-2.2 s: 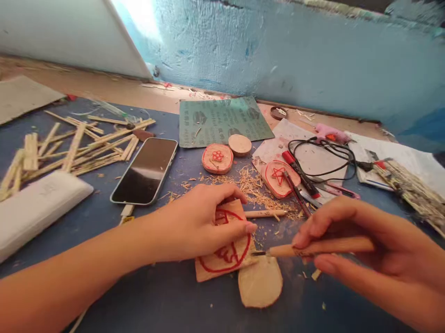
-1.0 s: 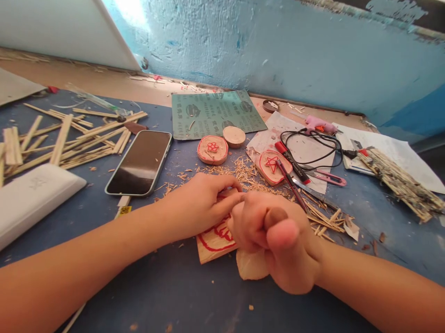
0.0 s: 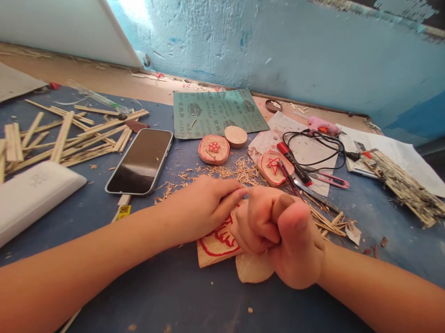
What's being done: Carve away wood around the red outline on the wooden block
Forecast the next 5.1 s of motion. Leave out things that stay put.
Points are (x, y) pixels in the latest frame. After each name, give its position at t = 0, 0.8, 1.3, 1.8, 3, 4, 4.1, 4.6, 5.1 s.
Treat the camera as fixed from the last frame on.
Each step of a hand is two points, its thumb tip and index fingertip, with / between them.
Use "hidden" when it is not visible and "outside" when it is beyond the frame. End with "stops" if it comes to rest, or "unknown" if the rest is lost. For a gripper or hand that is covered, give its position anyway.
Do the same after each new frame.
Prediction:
wooden block with red outline: (220, 239) (221, 237) (215, 240) (221, 239) (221, 243) (226, 242) (227, 241) (229, 240) (235, 228)
wood-handled carving knife: (281, 207) (263, 174) (265, 228) hidden hidden hidden hidden hidden (293, 202)
left hand: (244, 197)/(236, 211) (238, 194)/(235, 204) (243, 190)/(232, 205) (238, 197)/(235, 205) (238, 196)/(239, 204) (235, 200)/(230, 215) (235, 199)/(233, 214) (246, 200)/(237, 212) (252, 276)/(252, 198)
right hand: (292, 212)/(276, 253) (270, 150)/(270, 199) (276, 239)/(264, 280) (258, 155)/(266, 206) (246, 174)/(266, 216) (273, 160)/(271, 211) (260, 156)/(263, 202) (276, 132)/(276, 181) (299, 164)/(289, 188)

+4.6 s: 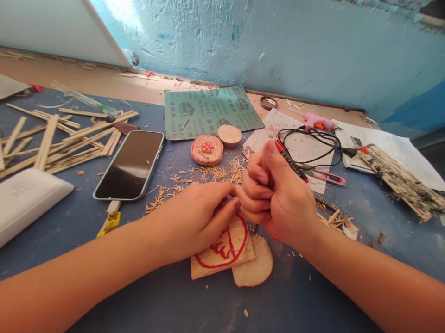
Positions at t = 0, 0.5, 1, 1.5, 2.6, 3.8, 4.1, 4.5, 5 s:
wooden block with red outline: (222, 244) (229, 231) (231, 228) (231, 228) (230, 229) (232, 237) (232, 240) (233, 243) (238, 258)
wood-handled carving knife: hidden (287, 204) (298, 229) (293, 227) (292, 228) (285, 228) (284, 230) (284, 229) (284, 240)
left hand: (239, 202)/(231, 214) (247, 280)/(247, 199) (243, 273)/(246, 195) (240, 266)/(246, 193) (238, 263)/(244, 194) (239, 269)/(250, 202) (239, 275)/(252, 204) (241, 280)/(255, 203) (247, 309)/(262, 218)
right hand: (265, 132)/(269, 182) (292, 164)/(283, 189) (294, 239)/(282, 234) (289, 235)/(276, 239) (289, 237)/(275, 239) (272, 242)/(274, 243) (271, 247)/(272, 240) (268, 254)/(279, 249) (276, 237)/(276, 224)

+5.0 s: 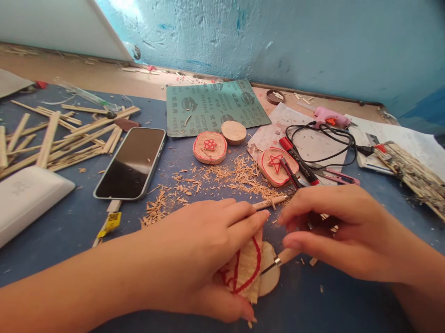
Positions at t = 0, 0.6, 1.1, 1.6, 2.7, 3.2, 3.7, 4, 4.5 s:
wooden block with red outline: (242, 266) (237, 234) (225, 248) (228, 247) (260, 276) (201, 245) (201, 245) (230, 226) (232, 220)
wood-handled carving knife: (293, 251) (375, 231) hidden hidden hidden hidden hidden (327, 239) (311, 249)
left hand: (252, 323)/(268, 222) (248, 250)/(260, 197) (242, 208)/(246, 207) (240, 203)/(236, 213) (300, 205)/(297, 210) unknown
right hand: (285, 247)/(285, 231) (330, 185)/(336, 204) unknown

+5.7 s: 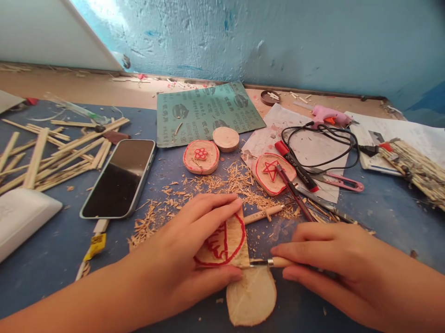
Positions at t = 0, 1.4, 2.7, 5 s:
wooden block with red outline: (222, 237) (222, 240) (217, 243) (212, 250)
wood-handled carving knife: (292, 262) (279, 264) (277, 264) (320, 281)
left hand: (234, 263)/(242, 205) (235, 262)/(248, 205) (208, 268)/(242, 210) (217, 272)/(245, 209)
right hand: (288, 270)/(277, 272) (300, 279)/(271, 264) (267, 288)/(263, 264) (311, 308)/(300, 294)

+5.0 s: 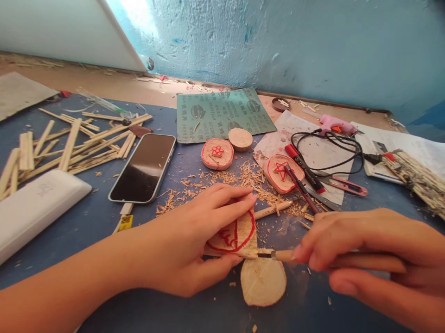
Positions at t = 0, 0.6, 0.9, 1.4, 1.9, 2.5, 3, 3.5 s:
wooden block with red outline: (234, 231) (233, 234) (233, 232) (238, 242) (238, 234) (234, 228) stops
wood-handled carving knife: (330, 259) (256, 257) (247, 264) hidden hidden hidden hidden hidden
left hand: (233, 255)/(260, 200) (240, 263)/(263, 211) (242, 264)/(260, 223) (246, 271)/(263, 236) (243, 261)/(265, 215) (235, 259)/(249, 205) (239, 256)/(250, 206) (239, 255)/(252, 208)
right hand: (322, 281)/(313, 269) (303, 244)/(290, 270) unknown

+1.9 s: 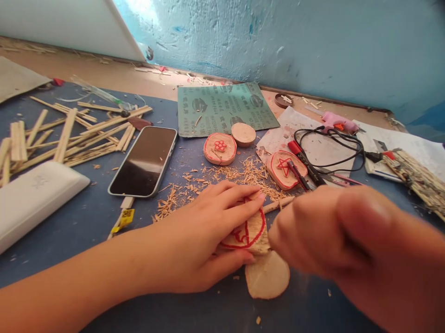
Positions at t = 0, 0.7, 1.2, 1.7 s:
left hand: (249, 256)/(270, 210) (241, 253)/(255, 200) (245, 250)/(255, 201) (245, 249)/(257, 203)

